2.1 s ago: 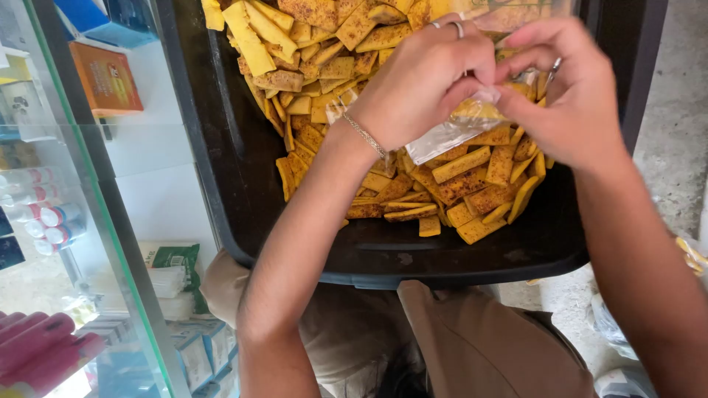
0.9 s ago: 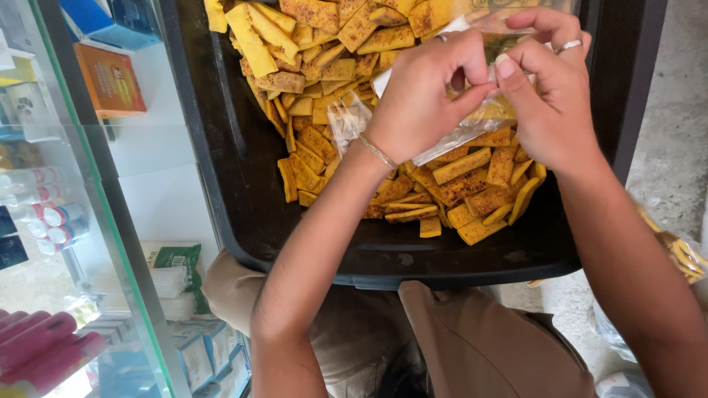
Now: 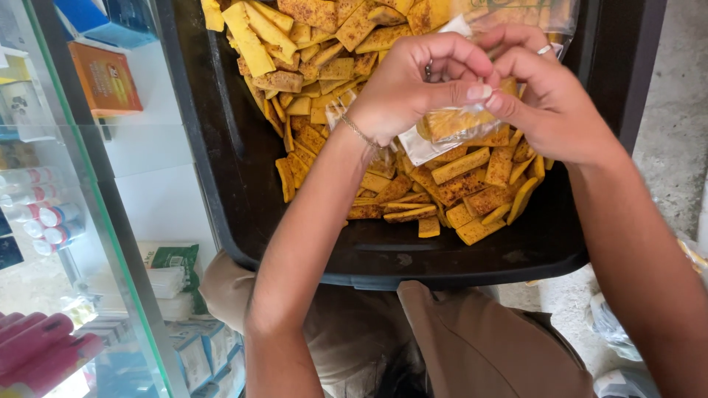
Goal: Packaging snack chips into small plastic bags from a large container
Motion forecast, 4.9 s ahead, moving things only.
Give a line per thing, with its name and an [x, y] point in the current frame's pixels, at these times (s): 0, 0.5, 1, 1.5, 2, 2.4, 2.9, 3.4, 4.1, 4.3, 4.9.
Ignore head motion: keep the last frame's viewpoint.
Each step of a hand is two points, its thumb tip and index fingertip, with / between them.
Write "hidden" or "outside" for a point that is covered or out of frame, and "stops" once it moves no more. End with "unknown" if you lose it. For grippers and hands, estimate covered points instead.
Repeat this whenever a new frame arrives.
clear bag filled with chips: [470, 111] [478, 101] [483, 96] [485, 99] [486, 88] [479, 91] [484, 93] [492, 102] [502, 99] [486, 97] [481, 99]
left hand: [490, 95]/[491, 76] [502, 62]/[492, 43] [489, 87]/[489, 64] [490, 77]/[501, 70] [494, 99]/[493, 68] [480, 89]/[486, 77] [476, 88]/[474, 79] [474, 90]/[474, 77] [499, 82]/[505, 85] [485, 80]/[490, 48] [484, 77]/[486, 64]
right hand: [481, 99]/[482, 93] [493, 74]/[512, 67] [493, 66]/[505, 44] [488, 92]/[506, 87] [494, 67]/[510, 66] [500, 94]/[525, 22] [494, 116]/[526, 102] [521, 84]/[512, 104] [487, 101]/[500, 75] [482, 87]/[496, 79] [486, 72]/[499, 68]

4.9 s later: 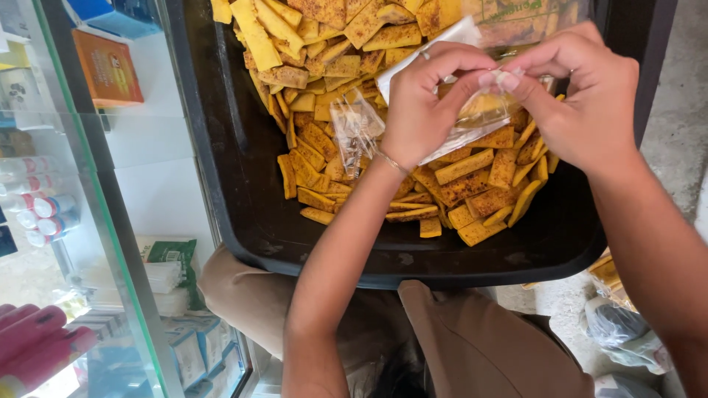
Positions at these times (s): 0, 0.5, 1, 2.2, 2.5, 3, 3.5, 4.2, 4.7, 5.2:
clear bag filled with chips: [489, 99] [491, 98] [493, 98] [496, 97] [498, 97] [504, 96] [502, 90] [499, 95] [506, 91] [497, 92]
left hand: [493, 78]/[495, 64] [490, 71]/[480, 48] [495, 80]/[497, 78] [498, 75]/[507, 81] [493, 85]/[512, 71] [501, 72]/[504, 65] [485, 73]/[487, 67] [480, 87]/[486, 74] [481, 66]/[488, 73] [449, 81]/[458, 60]
right hand: [496, 73]/[508, 69] [506, 66]/[515, 67] [503, 64]/[514, 61] [506, 85]/[524, 93] [515, 92]/[517, 96] [522, 69]/[523, 82] [518, 75]/[533, 72] [505, 100]/[522, 88] [533, 78]/[537, 89] [528, 85]/[537, 86]

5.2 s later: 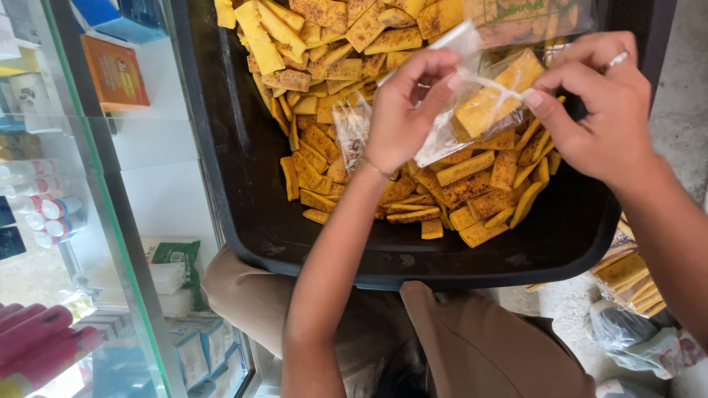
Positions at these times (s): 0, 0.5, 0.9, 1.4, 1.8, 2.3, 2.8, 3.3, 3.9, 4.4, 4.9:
clear bag filled with chips: [498, 95] [490, 96] [519, 143] [520, 159] [527, 150] [533, 130] [535, 115] [531, 116] [554, 122] [685, 113] [648, 111]
clear bag filled with chips: hidden hidden hidden [541, 5] [541, 5] [541, 5] [541, 5] [541, 5] [541, 5] outside outside
left hand: [450, 84]/[459, 64] [483, 139]/[457, 67] [498, 158]/[493, 109] outside outside [499, 62]/[521, 67] [538, 95]/[508, 106] [515, 68]/[498, 65] outside outside outside/[644, 2]
right hand: [529, 88]/[538, 89] [521, 88]/[527, 91] [518, 162]/[512, 103] [563, 108]/[564, 95] [567, 101]/[568, 88] [578, 75]/[577, 71] [578, 65]/[577, 68] [584, 66]/[582, 67] [626, 62]/[620, 69] outside outside

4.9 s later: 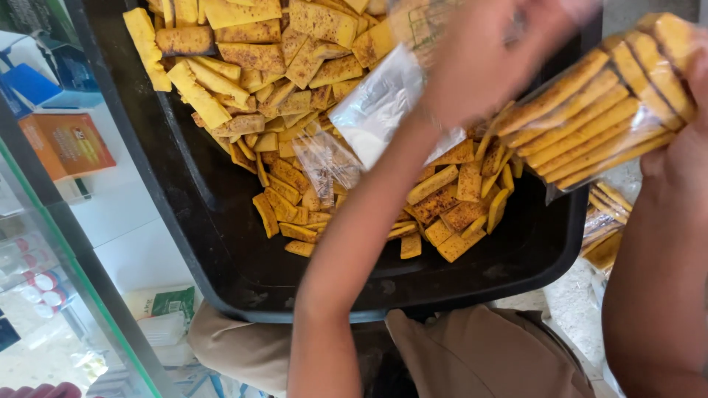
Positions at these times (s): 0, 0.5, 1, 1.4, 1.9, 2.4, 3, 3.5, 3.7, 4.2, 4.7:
clear bag filled with chips: [597, 111] [670, 178] [589, 303] [520, 274] [527, 252] [538, 247] stops
clear bag filled with chips: [437, 31] [652, 251] [592, 329] [518, 289] [526, 262] hidden hidden hidden hidden hidden hidden
left hand: [579, 11]/[553, 35] [679, 235]/[660, 149] [562, 247]/[554, 191] [431, 179]/[428, 156] [442, 178]/[438, 163] [446, 176]/[440, 162] [443, 176]/[436, 162] stops
right hand: [704, 50]/[671, 34] outside [652, 299]/[626, 288] [561, 281]/[536, 283] [554, 255]/[544, 252] [498, 264]/[521, 238] [490, 267]/[514, 236] [491, 271]/[516, 238] stops

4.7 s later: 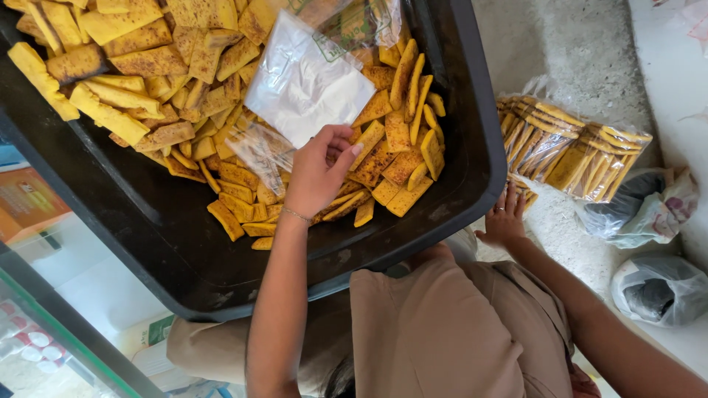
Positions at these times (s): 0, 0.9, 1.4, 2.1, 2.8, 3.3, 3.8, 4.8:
empty small clear plastic bag: [262, 151] [262, 151] [259, 154] [222, 236] [214, 215] [227, 212] [218, 224] [194, 254]
left hand: [358, 147]/[352, 137] [254, 148]/[251, 136] [232, 173]/[224, 149] [185, 263]/[201, 279] [188, 206]/[178, 195] [183, 194]/[205, 203] [240, 190]/[242, 218] [134, 209]/[163, 243]
right hand: [472, 234]/[487, 192] [481, 230]/[487, 201] [474, 267]/[459, 249] [242, 157]/[244, 165] [225, 186]/[218, 179] [232, 157]/[242, 180] [244, 162]/[231, 190] [199, 208]/[178, 181]

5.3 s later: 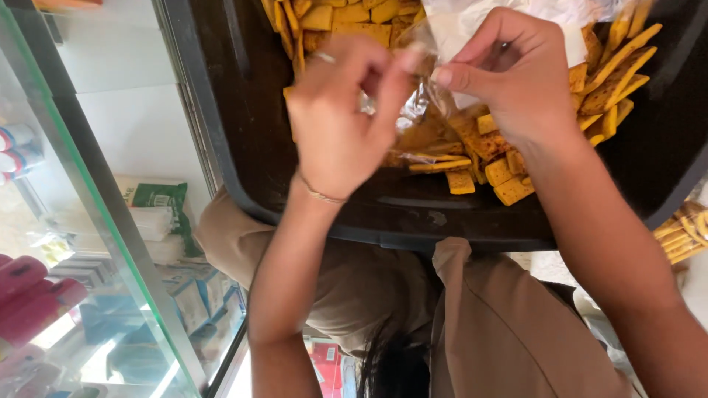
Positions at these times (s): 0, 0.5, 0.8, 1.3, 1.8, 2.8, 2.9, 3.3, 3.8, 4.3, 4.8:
empty small clear plastic bag: [418, 99] [418, 62] [432, 52] [392, 53] [427, 52] [421, 49] [422, 51] [457, 34] [461, 32] [462, 28] [467, 22]
left hand: [411, 55]/[390, 84] [387, 60]/[383, 76] [375, 79]/[404, 76] [391, 69]/[349, 26] [416, 69]/[403, 12] [384, 84]/[399, 9] [388, 79]/[395, 12] [405, 111]/[418, 114] [417, 177]/[424, 148] [421, 167]/[414, 149] [427, 169]/[411, 166]
right hand: [432, 75]/[464, 64] [439, 57]/[481, 59] [473, 28]/[487, 36] [431, 117]/[403, 83] [471, 54]/outside [449, 82]/[439, 26] [451, 76]/[450, 25] outside/[504, 24] [500, 1]/[505, 17] outside outside

